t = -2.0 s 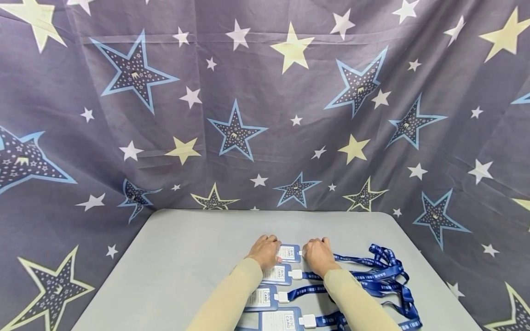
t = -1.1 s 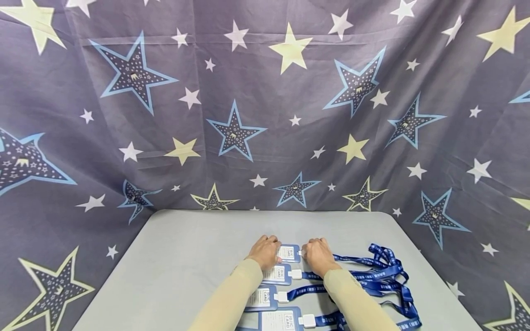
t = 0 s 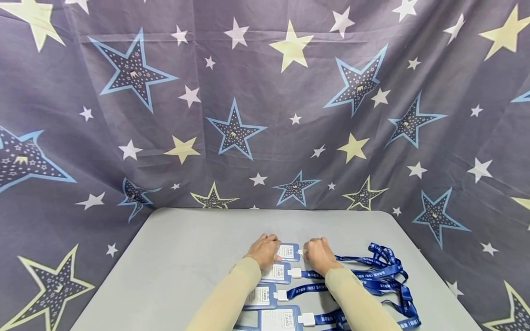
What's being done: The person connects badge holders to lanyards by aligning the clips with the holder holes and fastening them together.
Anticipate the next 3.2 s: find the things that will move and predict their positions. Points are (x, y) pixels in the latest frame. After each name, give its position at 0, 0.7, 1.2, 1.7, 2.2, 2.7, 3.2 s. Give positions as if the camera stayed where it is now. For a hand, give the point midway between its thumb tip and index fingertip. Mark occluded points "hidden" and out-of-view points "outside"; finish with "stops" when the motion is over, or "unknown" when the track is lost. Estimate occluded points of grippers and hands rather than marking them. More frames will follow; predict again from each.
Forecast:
left hand: (275, 249) (275, 250) (275, 249) (274, 246) (262, 241) (252, 245) (241, 246)
right hand: (299, 254) (295, 254) (295, 254) (294, 250) (297, 245) (301, 247) (313, 246)

